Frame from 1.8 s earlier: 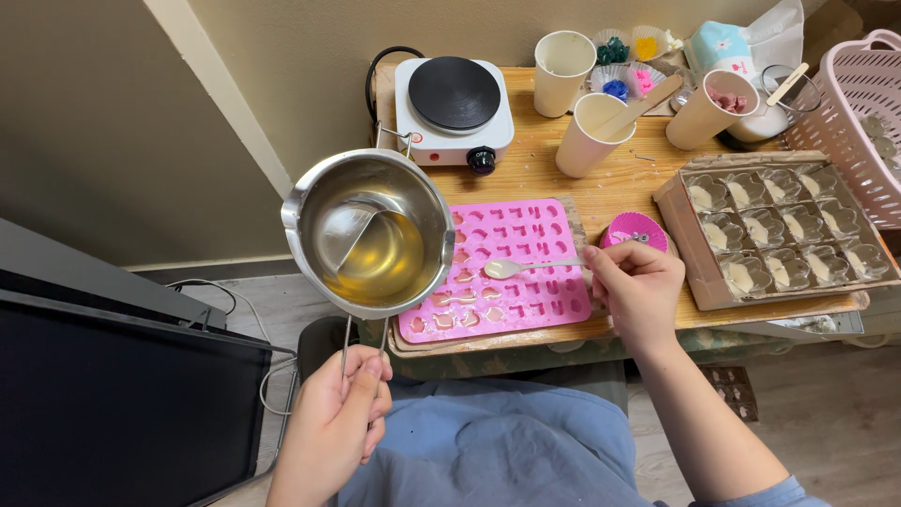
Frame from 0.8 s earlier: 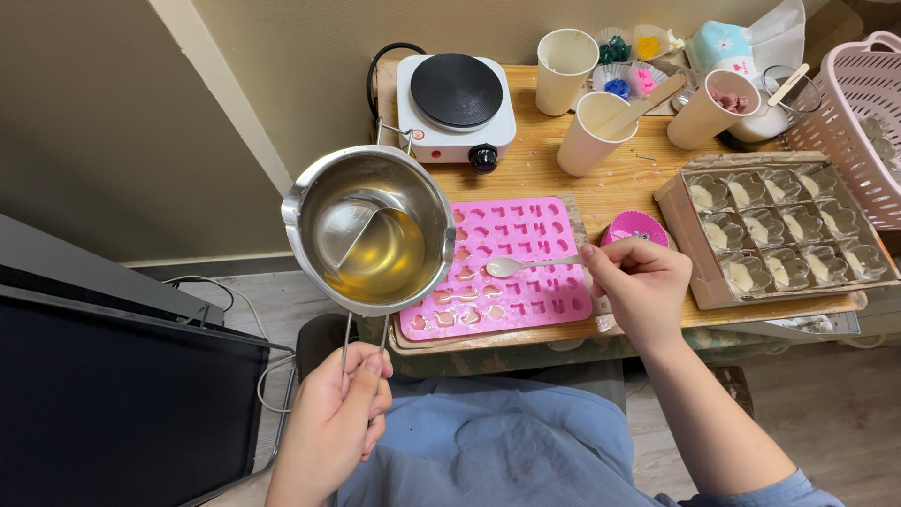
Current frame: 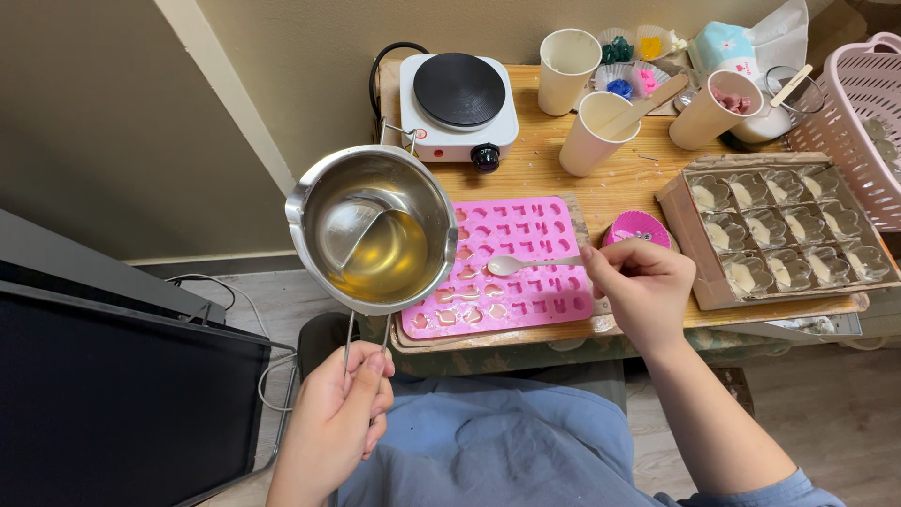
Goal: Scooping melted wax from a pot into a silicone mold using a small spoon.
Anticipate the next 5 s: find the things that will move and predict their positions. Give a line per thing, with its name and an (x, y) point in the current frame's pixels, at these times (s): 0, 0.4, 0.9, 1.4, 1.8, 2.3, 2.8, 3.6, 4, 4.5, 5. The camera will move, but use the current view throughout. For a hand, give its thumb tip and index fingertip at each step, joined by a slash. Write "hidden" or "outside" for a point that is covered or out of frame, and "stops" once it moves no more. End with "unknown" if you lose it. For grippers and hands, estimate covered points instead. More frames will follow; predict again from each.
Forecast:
stainless steel melting pot: (373, 230) (374, 230) (400, 233) (409, 235) (406, 233) (395, 232) (363, 227) (363, 226) (366, 228) (381, 228) (399, 237)
small white spoon: (538, 263) (544, 254) (490, 244) (462, 255) (472, 248) (510, 240) (533, 252) (526, 245) (515, 255) (532, 226) (466, 251)
left hand: (377, 358)/(391, 377) (378, 358)/(392, 377) (397, 360)/(407, 378) (403, 365)/(413, 380) (402, 361)/(413, 378) (393, 358)/(405, 377) (370, 355)/(386, 373) (368, 355)/(384, 373) (369, 356)/(385, 374) (380, 356)/(392, 373) (393, 362)/(403, 378)
right hand: (588, 251)/(593, 269) (606, 240)/(610, 261) (548, 240)/(551, 252) (515, 235)/(518, 251) (533, 226)/(534, 242) (579, 222)/(580, 237) (592, 237)/(596, 258) (567, 232)/(575, 247) (538, 258)/(556, 267) (584, 230)/(595, 245) (510, 245)/(515, 256)

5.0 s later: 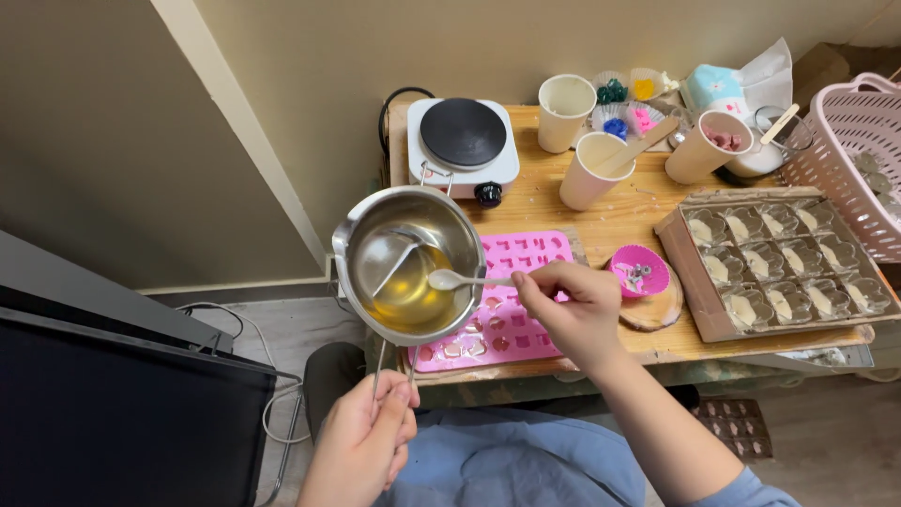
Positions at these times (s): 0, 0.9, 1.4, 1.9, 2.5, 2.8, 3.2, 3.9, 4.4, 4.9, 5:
stainless steel melting pot: (411, 266) (407, 268) (376, 264) (375, 263) (378, 262) (398, 261) (425, 259) (423, 255) (390, 251) stops
small white spoon: (476, 280) (492, 276) (541, 276) (541, 282) (545, 274) (525, 262) (479, 273) (493, 262) (532, 250) (536, 254) (538, 255)
left hand: (405, 390)/(414, 405) (402, 389)/(411, 405) (381, 387)/(392, 402) (380, 388)/(392, 404) (382, 387)/(394, 403) (398, 383)/(408, 400) (420, 381)/(429, 396) (418, 377)/(427, 392) (395, 374)/(406, 388) stops
right hand: (518, 276)/(523, 285) (553, 252)/(554, 271) (602, 261)/(604, 280) (592, 273)/(593, 289) (603, 264)/(604, 285) (591, 252)/(592, 271) (526, 259)/(528, 274) (553, 240)/(553, 256) (592, 231)/(593, 252) (585, 242)/(587, 259) (583, 245)/(586, 261)

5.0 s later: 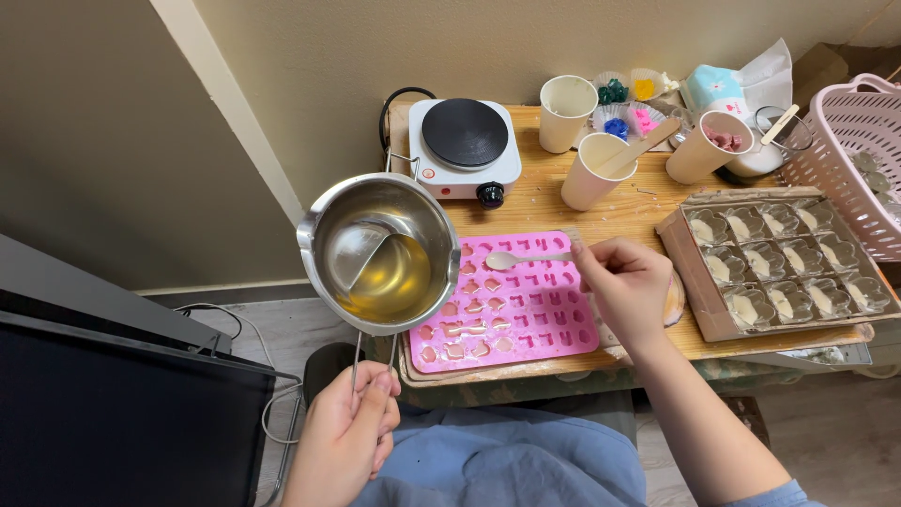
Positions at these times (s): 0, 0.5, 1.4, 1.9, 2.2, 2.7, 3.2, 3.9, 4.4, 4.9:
stainless steel melting pot: (380, 253) (385, 258) (398, 260) (406, 257) (409, 253) (398, 247) (370, 242) (373, 243) (375, 244) (394, 247)
small white spoon: (532, 259) (527, 275) (489, 275) (458, 280) (452, 285) (483, 270) (525, 273) (526, 276) (530, 270) (518, 264)
left hand: (386, 382)/(397, 396) (385, 382)/(397, 400) (397, 374)/(409, 389) (404, 373)/(414, 384) (406, 371)/(416, 385) (397, 367)/(408, 381) (379, 363)/(391, 379) (380, 364)/(392, 380) (381, 365)/(393, 381) (394, 368)/(405, 381)
right hand: (576, 249)/(579, 265) (565, 291)/(576, 291) (544, 298)/(544, 297) (504, 290)/(508, 303) (500, 280)/(504, 294) (545, 258)/(545, 272) (586, 267)/(587, 282) (575, 281)/(577, 292) (587, 274)/(586, 286) (583, 274)/(582, 286)

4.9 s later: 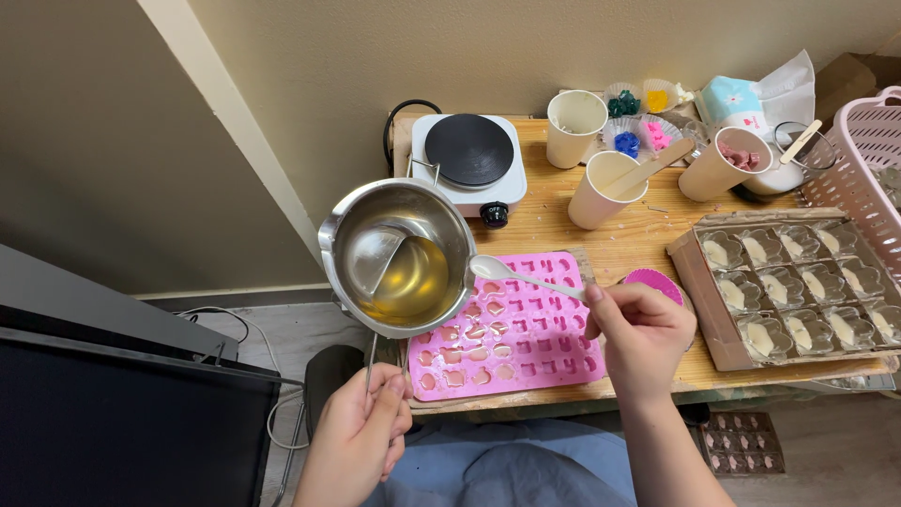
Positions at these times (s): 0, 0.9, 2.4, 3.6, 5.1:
stainless steel melting pot: (398, 259) (388, 256) (387, 251) (384, 252) (419, 255)
small white spoon: (527, 279) (551, 303) (529, 312) (542, 303) (494, 280)
right hand: (594, 291)/(593, 302) (589, 330)/(595, 341) (560, 343)/(569, 351) (568, 336)/(579, 345) (544, 298)/(553, 309)

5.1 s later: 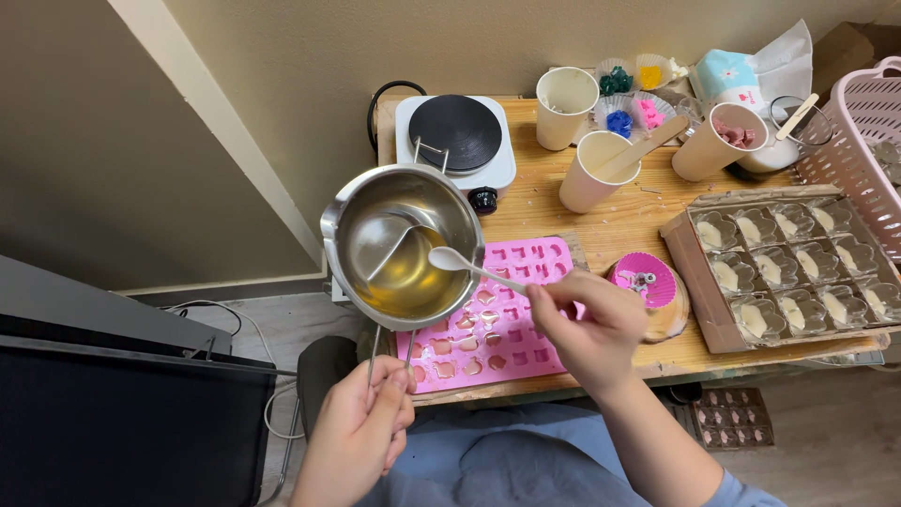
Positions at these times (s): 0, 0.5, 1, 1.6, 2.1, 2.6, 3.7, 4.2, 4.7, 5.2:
stainless steel melting pot: (404, 248) (413, 252) (404, 251) (397, 249) (354, 242) (348, 241) (344, 243) (355, 245) (405, 248) (419, 250)
small white spoon: (480, 272) (456, 285) (472, 266) (488, 253) (525, 243) (526, 253) (510, 256) (524, 248) (492, 259) (476, 269)
left hand: (401, 376)/(414, 390) (409, 382)/(420, 393) (403, 378)/(414, 393) (396, 379)/(406, 392) (367, 370)/(381, 387) (363, 371)/(377, 387) (359, 373)/(374, 390) (367, 375)/(381, 391) (404, 379)/(412, 393) (413, 383)/(422, 393)
right hand: (532, 289)/(541, 299) (509, 268)/(514, 283) (535, 247)/(537, 260) (555, 237)/(557, 252) (592, 232)/(595, 250) (580, 243)/(582, 259) (535, 260)/(551, 267) (565, 255)/(582, 263) (554, 263)/(562, 273) (529, 258)/(535, 270)

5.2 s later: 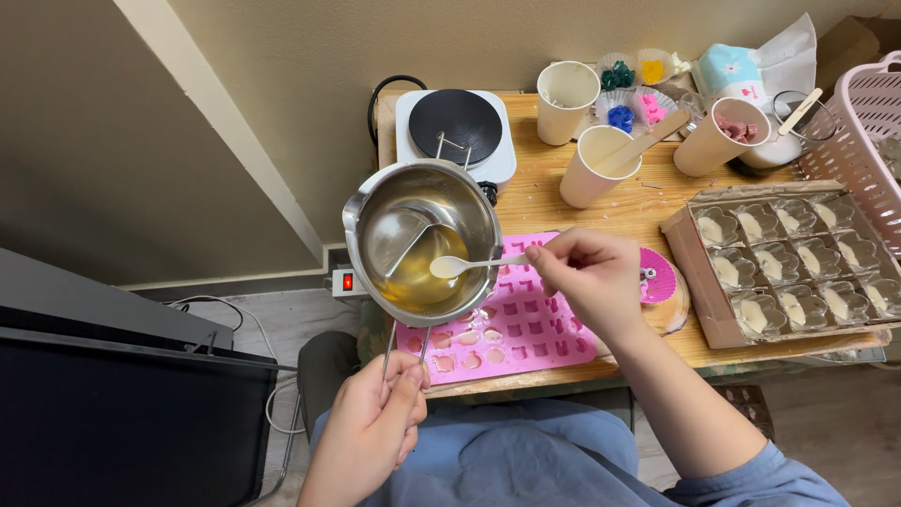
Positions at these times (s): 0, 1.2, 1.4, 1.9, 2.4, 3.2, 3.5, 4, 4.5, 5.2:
stainless steel melting pot: (422, 244) (355, 238) (351, 238) (353, 238) (362, 236) (389, 240) (421, 246) (428, 248) (424, 245) (374, 237)
small white spoon: (480, 263) (526, 244) (525, 244) (538, 248) (548, 268) (550, 260) (494, 267) (485, 272) (504, 257) (553, 262)
left hand: (416, 376)/(425, 387) (367, 366)/(380, 383) (365, 366)/(379, 383) (367, 366)/(381, 383) (372, 368)/(386, 385) (393, 370)/(405, 385) (415, 378)/(426, 385) (419, 378)/(426, 392) (416, 375)/(424, 390) (380, 369)/(392, 383)
right hand: (533, 252)/(539, 265) (576, 231)/(580, 247) (576, 232)/(578, 249) (597, 235)/(598, 250) (595, 271)/(601, 284) (607, 281)/(616, 291) (542, 278)/(548, 284) (546, 253)/(548, 268) (571, 241)/(572, 256) (617, 250)/(621, 273)

